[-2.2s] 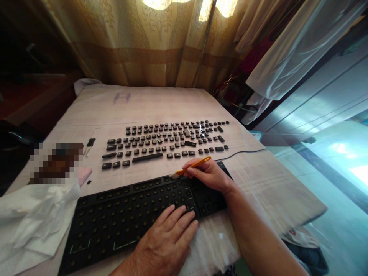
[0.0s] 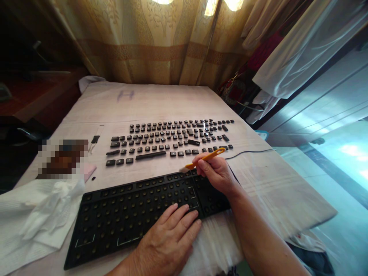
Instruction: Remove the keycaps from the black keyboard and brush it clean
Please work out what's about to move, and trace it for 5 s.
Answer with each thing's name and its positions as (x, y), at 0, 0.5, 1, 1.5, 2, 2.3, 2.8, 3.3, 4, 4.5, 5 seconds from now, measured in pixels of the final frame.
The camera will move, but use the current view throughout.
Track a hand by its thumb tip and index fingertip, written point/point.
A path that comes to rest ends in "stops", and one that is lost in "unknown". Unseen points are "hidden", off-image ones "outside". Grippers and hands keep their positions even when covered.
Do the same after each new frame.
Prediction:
small orange-handled cleaning brush: (203, 160) (201, 160) (200, 161) (204, 158) (207, 154) (224, 148) (233, 159) (218, 152) (204, 163) (209, 162) (209, 161)
left hand: (187, 241)/(201, 224) (187, 242)/(201, 224) (186, 238)/(201, 224) (185, 240)/(200, 224) (185, 239)/(200, 224) (176, 228)/(197, 219) (190, 219)/(204, 214) (186, 216)/(198, 206) (114, 166)/(120, 171) (115, 167)/(121, 174) (115, 167)/(121, 174)
right hand: (197, 161)/(191, 165) (196, 161)/(193, 165) (194, 162)/(190, 166) (199, 157)/(195, 161) (203, 154)/(196, 155) (215, 145)/(212, 148) (225, 157)/(218, 153) (212, 151)/(210, 153) (199, 162)/(195, 168) (203, 161)/(199, 167) (203, 160)/(199, 165)

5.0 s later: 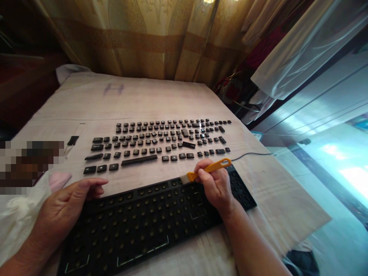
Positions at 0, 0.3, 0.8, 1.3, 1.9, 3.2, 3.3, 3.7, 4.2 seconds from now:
small orange-handled cleaning brush: (206, 170) (202, 171) (201, 172) (201, 171) (203, 170) (201, 174) (202, 176) (199, 175) (198, 176)
right hand: (199, 169)/(194, 175) (195, 169)/(189, 173) (195, 171)/(190, 176) (196, 169)/(191, 175) (198, 169)/(192, 174) (193, 174)/(188, 175) (195, 175)/(189, 178) (191, 174)/(186, 177) (191, 174)/(185, 176)

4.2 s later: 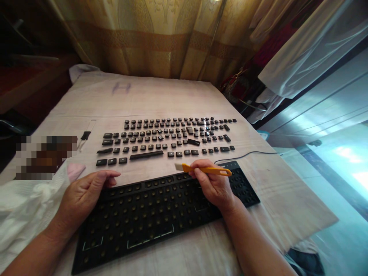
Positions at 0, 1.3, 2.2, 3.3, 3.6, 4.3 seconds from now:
small orange-handled cleaning brush: (203, 170) (206, 168) (205, 167) (208, 156) (214, 148) (201, 166)
left hand: (109, 173)/(117, 176) (107, 173)/(116, 175) (108, 173)/(116, 176) (109, 174)/(117, 176) (106, 172)/(116, 175) (102, 168)/(112, 174)
right hand: (196, 168)/(190, 170) (201, 166)/(197, 172) (198, 165)/(194, 171) (208, 151)/(201, 157) (204, 147)/(202, 150) (197, 164)/(191, 169)

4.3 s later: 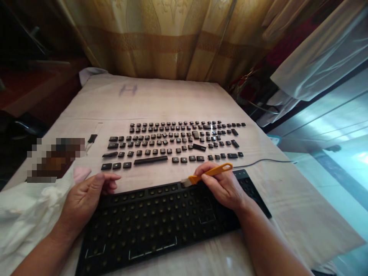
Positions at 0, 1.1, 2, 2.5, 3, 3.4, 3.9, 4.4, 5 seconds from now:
small orange-handled cleaning brush: (207, 175) (207, 171) (218, 171) (220, 166) (216, 186) (216, 186) (215, 184) (211, 184) (218, 185)
black keyboard without keycaps: (174, 219) (174, 219) (173, 218) (180, 209) (178, 215) (177, 211) stops
left hand: (106, 174)/(117, 178) (92, 171)/(108, 177) (82, 205)/(100, 185) (92, 183)/(111, 172) (96, 169)/(116, 171) (97, 168)/(116, 175) (99, 171)/(116, 176) stops
right hand: (203, 173)/(197, 178) (203, 172)/(197, 172) (212, 170)/(204, 165) (217, 165)/(207, 161) (212, 178)/(204, 181) (210, 178)/(209, 185) (210, 182)/(207, 183) (207, 181)/(205, 182) (213, 178)/(209, 185)

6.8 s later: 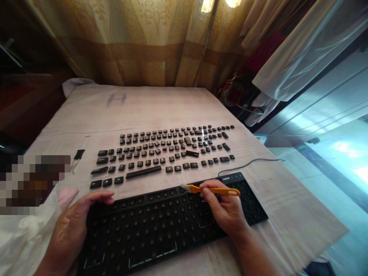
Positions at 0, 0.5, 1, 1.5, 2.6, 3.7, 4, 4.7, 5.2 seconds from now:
small orange-handled cleaning brush: (210, 190) (206, 194) (203, 197) (199, 196) (207, 178) (198, 182) (192, 186) (197, 184) (194, 185)
right hand: (205, 189)/(201, 190) (200, 193)/(195, 194) (198, 197)/(194, 197) (195, 195)/(189, 193) (210, 169)/(200, 175) (190, 179)/(190, 188) (185, 184)/(185, 192) (191, 181)/(190, 189) (187, 183)/(187, 190)

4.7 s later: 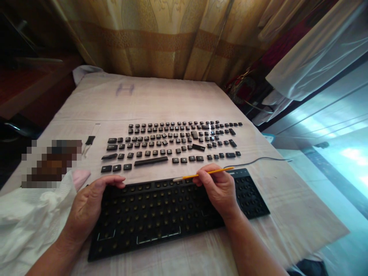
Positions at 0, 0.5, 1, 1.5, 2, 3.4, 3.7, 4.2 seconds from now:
small orange-handled cleaning brush: (204, 174) (201, 175) (201, 176) (202, 178) (201, 174) (194, 180) (198, 179) (198, 181)
right hand: (198, 171)/(197, 178) (194, 173)/(194, 179) (194, 173)/(194, 180) (194, 176)/(193, 181) (196, 171)/(195, 179) (188, 178)/(187, 184) (191, 177)/(189, 181) (192, 179)/(189, 182)

